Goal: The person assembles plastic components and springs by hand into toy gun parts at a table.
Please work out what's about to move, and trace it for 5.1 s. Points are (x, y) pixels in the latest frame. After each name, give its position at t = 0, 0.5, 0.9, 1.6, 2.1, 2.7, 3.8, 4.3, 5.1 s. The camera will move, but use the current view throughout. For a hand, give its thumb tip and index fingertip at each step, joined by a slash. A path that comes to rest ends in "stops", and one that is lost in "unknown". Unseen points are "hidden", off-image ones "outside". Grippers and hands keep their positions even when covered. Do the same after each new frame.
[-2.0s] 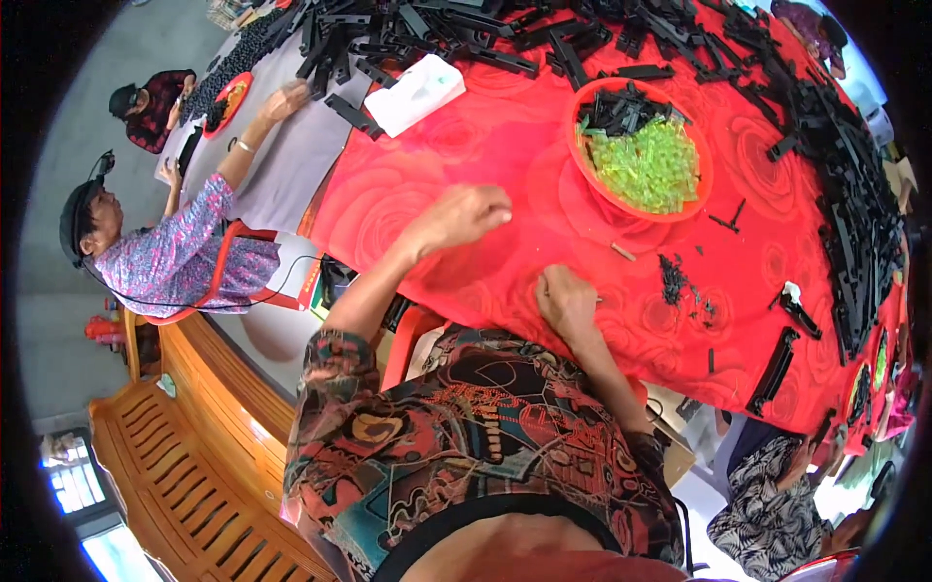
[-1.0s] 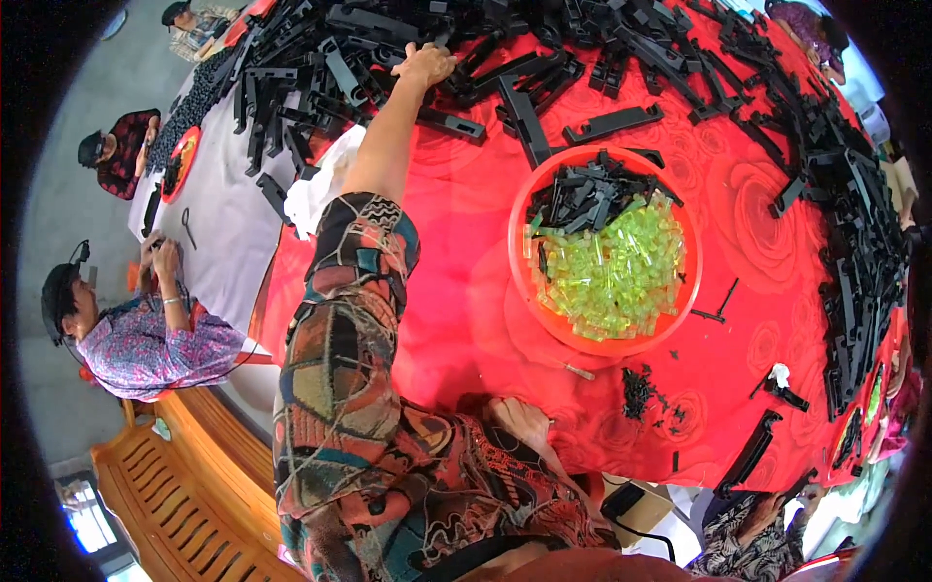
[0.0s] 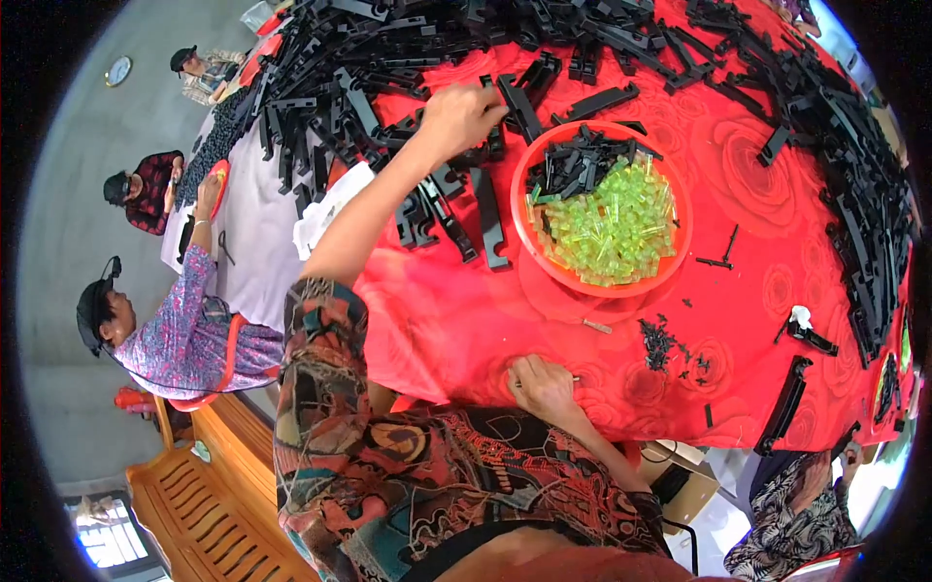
bunch of black plastic parts: (444, 196) (444, 196) (444, 196) (444, 196) (444, 188) (464, 190) (464, 190) (464, 190) (461, 208)
black notched plastic bar: (599, 102) (611, 98) (582, 90) (562, 88) hidden hidden hidden hidden hidden
left hand: (504, 116)/(494, 108) (607, 142)/(608, 101) (571, 103)/(548, 62) (565, 110)/(528, 76) (459, 121)/(455, 101) (544, 82)/(521, 53) (554, 88)/(524, 62) (492, 98)/(470, 73) (451, 177)/(420, 136)

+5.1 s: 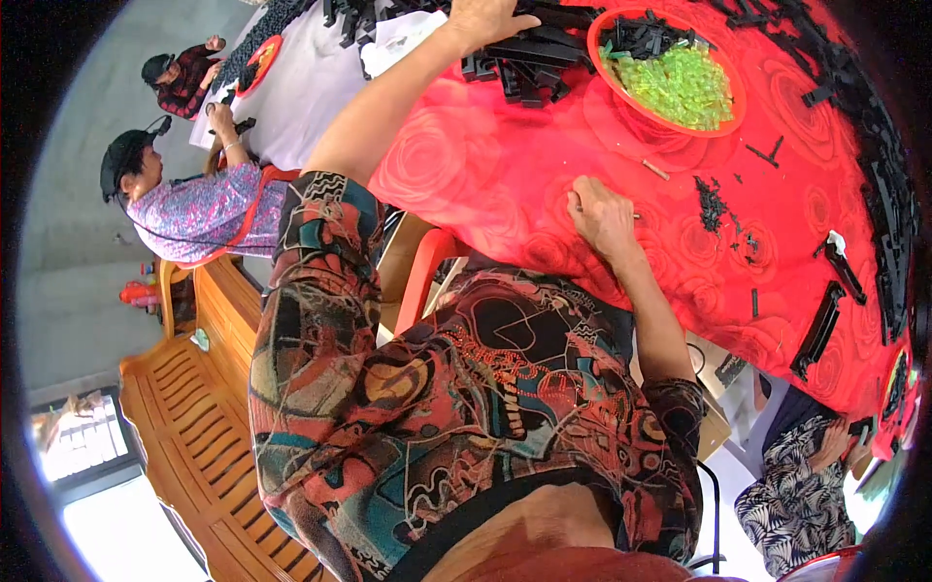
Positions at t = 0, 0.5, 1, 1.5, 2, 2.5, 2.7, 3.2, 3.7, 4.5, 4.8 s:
white tissue pack: (402, 44) (402, 44) (410, 44) (416, 21) (411, 17) outside outside outside stops
left hand: (531, 19)/outside (496, 95)/(493, 72) (425, 71)/(402, 47) (439, 45)/(414, 35) (417, 42)/(412, 33) outside outside (534, 141)/(535, 133) (545, 182)/(543, 177) (551, 185)/(549, 178) (553, 185)/(551, 178)
right hand: (572, 195)/(581, 193) (578, 193)/(587, 193) (580, 203)/(588, 202) (579, 203)/(588, 204) (576, 204)/(584, 202) (571, 208)/(580, 203) (571, 209)/(580, 205) (576, 193)/(583, 187) (585, 194)/(593, 189) (597, 190)/(605, 190) (599, 191)/(607, 190)

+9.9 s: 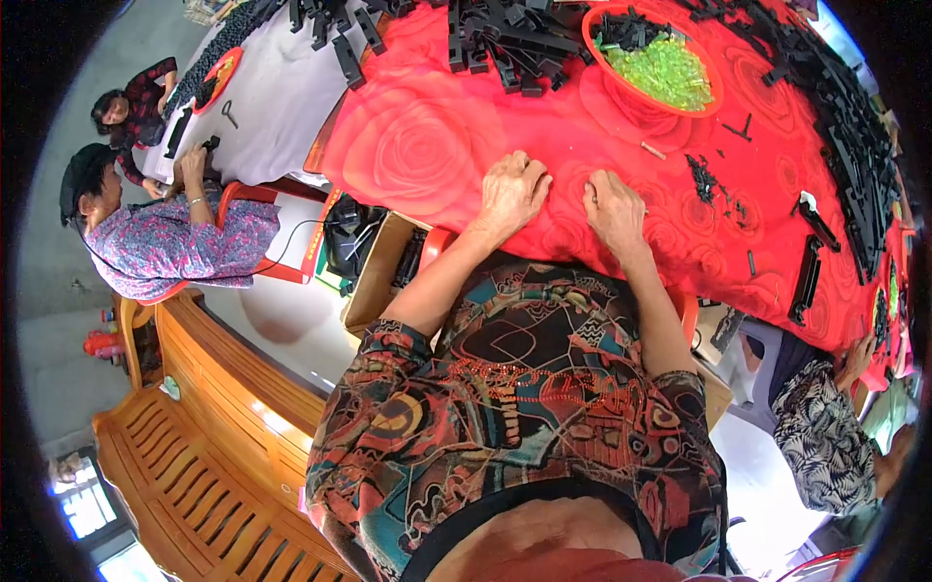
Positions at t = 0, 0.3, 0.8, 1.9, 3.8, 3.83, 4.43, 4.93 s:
long black slotted plastic frame: hidden hidden hidden hidden (461, 111) (456, 115) (589, 158) (571, 174)
bunch of black plastic parts: (513, 36) (513, 36) (513, 36) (504, 29) (499, 78) stops
left hand: (548, 178)/(537, 175) (549, 179)/(538, 175) (544, 176)/(537, 167) (539, 54)/(545, 13) (500, 163)/(489, 133) (498, 163)/(483, 133) (544, 236)/(567, 211) (537, 212)/(534, 175)
right hand: (588, 187)/(597, 186) (588, 187)/(595, 187) (588, 187)/(597, 189) (577, 209)/(587, 211) (683, 148)/(693, 150) (680, 148)/(690, 148) (684, 163)/(692, 160) (683, 125)/(686, 122)

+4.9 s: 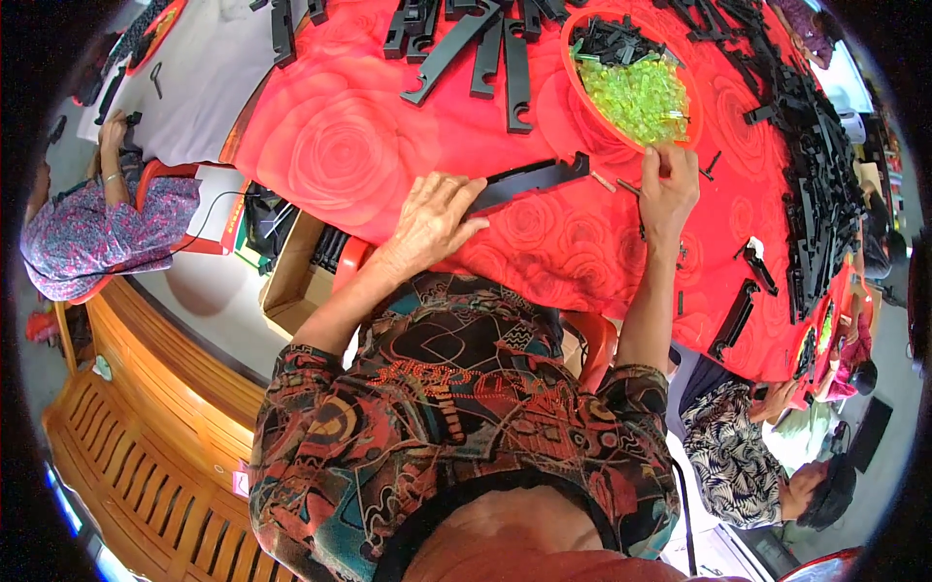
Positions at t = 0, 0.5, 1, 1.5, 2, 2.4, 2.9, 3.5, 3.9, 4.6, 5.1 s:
long black slotted plastic frame: (521, 182) (505, 174) (502, 180) (499, 190) (496, 193) (497, 192) (502, 198) (501, 199) (503, 198) (499, 212) (500, 214)
small green translucent tube: hidden hidden hidden (528, 192) (508, 227) (522, 202) (500, 202) hidden hidden (502, 214) (503, 216)
left hand: (478, 216)/(481, 179) (453, 193)/(466, 178) (452, 198)/(460, 188) (470, 212)/(471, 194) (497, 242)/(493, 227) (468, 211)/(476, 190) (467, 214)/(481, 199) (486, 216)/(502, 200) (485, 213)/(495, 191) (482, 237)/(493, 205) (479, 237)/(491, 203)
right hand: (651, 152)/(655, 150) (607, 94)/(603, 86) (611, 93)/(612, 85) (543, 194)/(533, 181) (523, 227)/(530, 214) (536, 205)/(547, 201) (514, 204)/(519, 199) (515, 217)/(519, 201) (514, 215)/(517, 200) (516, 223)/(520, 213) (516, 226)/(518, 215)

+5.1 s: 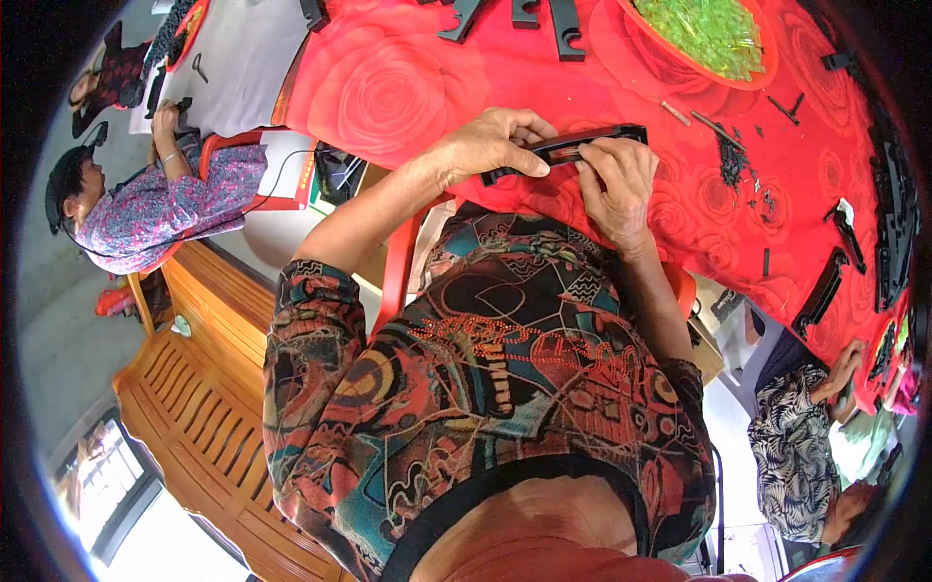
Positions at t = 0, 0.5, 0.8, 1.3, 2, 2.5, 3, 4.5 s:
long black slotted plastic frame: (565, 150) (567, 150) (564, 153) (563, 154) (567, 156) (583, 139) (589, 142) (641, 136)
small green translucent tube: (568, 151) (570, 152) (564, 155) (561, 157) (570, 150) (577, 145) (583, 148) (634, 139)
left hand: (544, 174)/(556, 139) (547, 174)/(558, 141) (543, 177)/(554, 144) (543, 166)/(553, 144) (539, 165)/(552, 149) (554, 140)/(566, 118) (542, 165)/(564, 142) (602, 155)/(616, 139)
right hand: (584, 162)/(584, 150) (585, 168)/(590, 143) (577, 171)/(581, 141) (575, 175)/(578, 145) (572, 176)/(572, 146) (647, 159)/(655, 139) (705, 135)/(709, 120) outside

